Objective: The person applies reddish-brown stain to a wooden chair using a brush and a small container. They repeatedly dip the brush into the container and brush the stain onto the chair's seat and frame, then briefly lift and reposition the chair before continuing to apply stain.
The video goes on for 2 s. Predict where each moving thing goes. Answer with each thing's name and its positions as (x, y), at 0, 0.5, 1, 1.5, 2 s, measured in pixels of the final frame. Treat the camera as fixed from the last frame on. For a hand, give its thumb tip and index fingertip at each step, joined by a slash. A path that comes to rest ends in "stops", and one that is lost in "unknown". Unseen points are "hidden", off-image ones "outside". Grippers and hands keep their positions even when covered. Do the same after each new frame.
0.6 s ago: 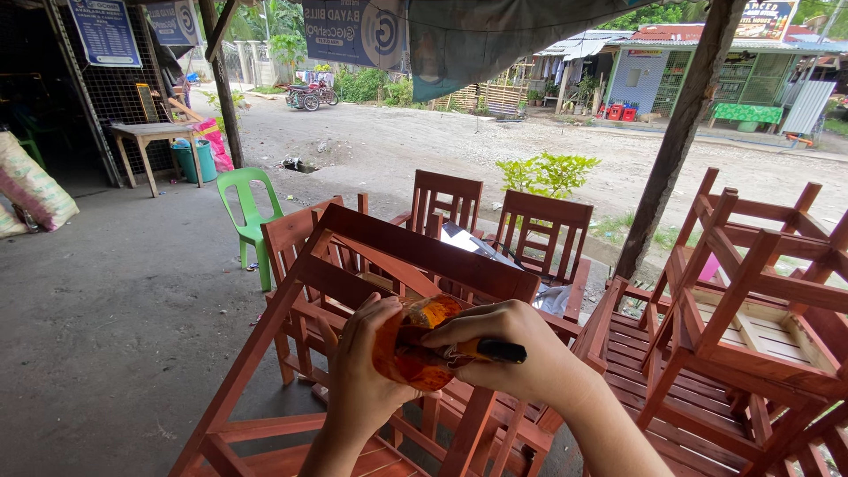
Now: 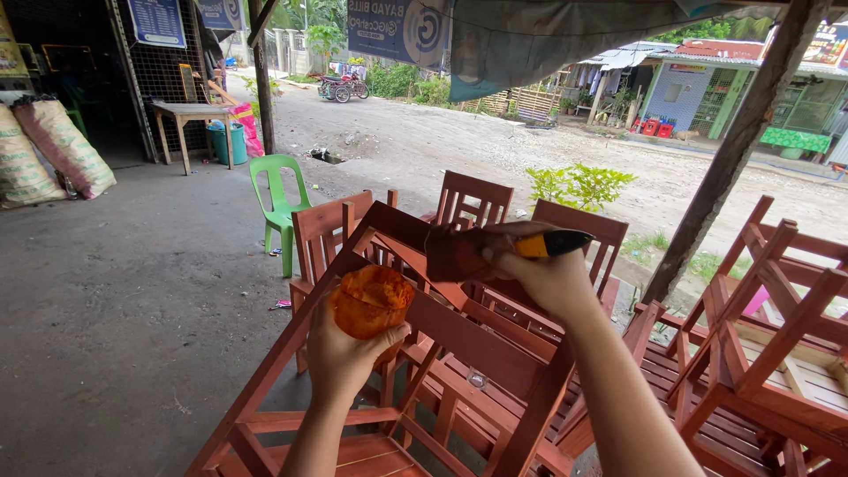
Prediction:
orange plastic stain container: (371, 305) (334, 340) (340, 329) (332, 348) (394, 340)
paintbrush with black and yellow handle: (507, 248) (392, 202) (455, 221) (397, 189) (392, 186)
left hand: (408, 326)/(354, 288) (365, 353)/(313, 316) (371, 341)/(324, 314) (360, 365)/(311, 322) (418, 363)/(368, 316)
right hand: (489, 258)/(488, 239) (384, 202)/(390, 189) (439, 228)/(447, 216) (382, 186)/(398, 190) (383, 181)/(399, 186)

